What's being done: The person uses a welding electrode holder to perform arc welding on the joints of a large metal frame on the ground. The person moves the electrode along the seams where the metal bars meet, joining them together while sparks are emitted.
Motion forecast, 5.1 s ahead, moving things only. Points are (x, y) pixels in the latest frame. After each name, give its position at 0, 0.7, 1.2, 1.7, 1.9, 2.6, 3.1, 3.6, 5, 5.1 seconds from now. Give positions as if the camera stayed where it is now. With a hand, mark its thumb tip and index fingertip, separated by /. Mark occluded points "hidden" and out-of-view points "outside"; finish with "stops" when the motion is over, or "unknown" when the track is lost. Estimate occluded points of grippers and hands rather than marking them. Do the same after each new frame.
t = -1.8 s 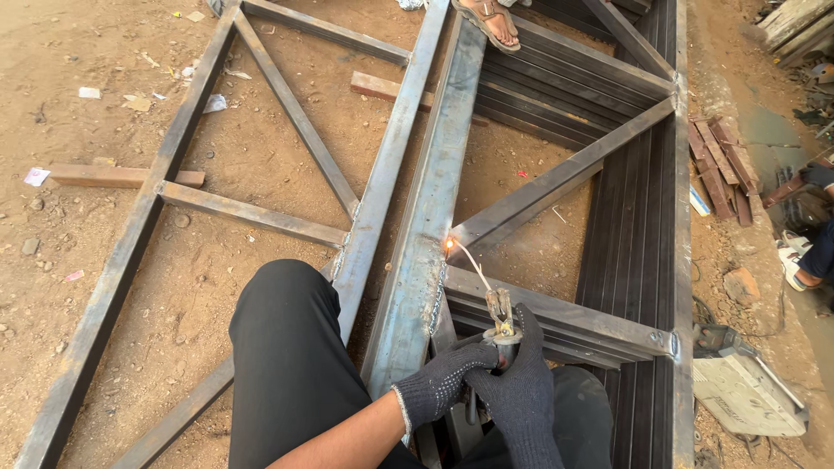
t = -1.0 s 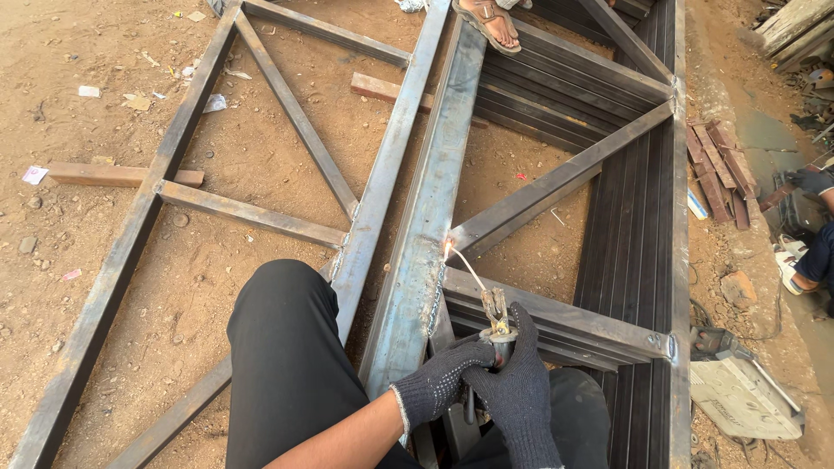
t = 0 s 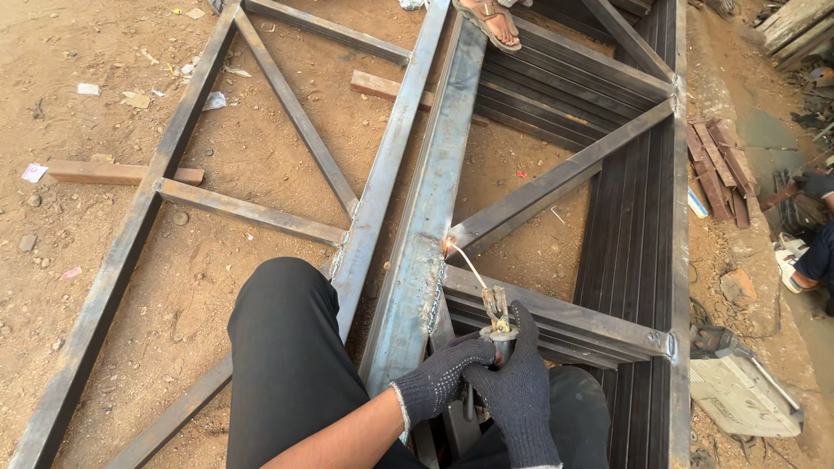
welding electrode holder with rod: (499, 331) (545, 349) (504, 328) (544, 340) (508, 339) (525, 333) (515, 328) stops
left hand: (493, 348)/(502, 353) (503, 351)/(512, 343) (482, 349)/(496, 348) (495, 354)/(499, 348) (499, 354)/(504, 348) (511, 352)/(523, 363) (506, 343)/(516, 357) stops
right hand: (459, 365)/(521, 307) (548, 337)/(553, 327) (476, 353)/(523, 287) (528, 334)/(546, 314) (487, 372)/(527, 306) (484, 365)/(546, 308) (477, 356)/(532, 300) stops

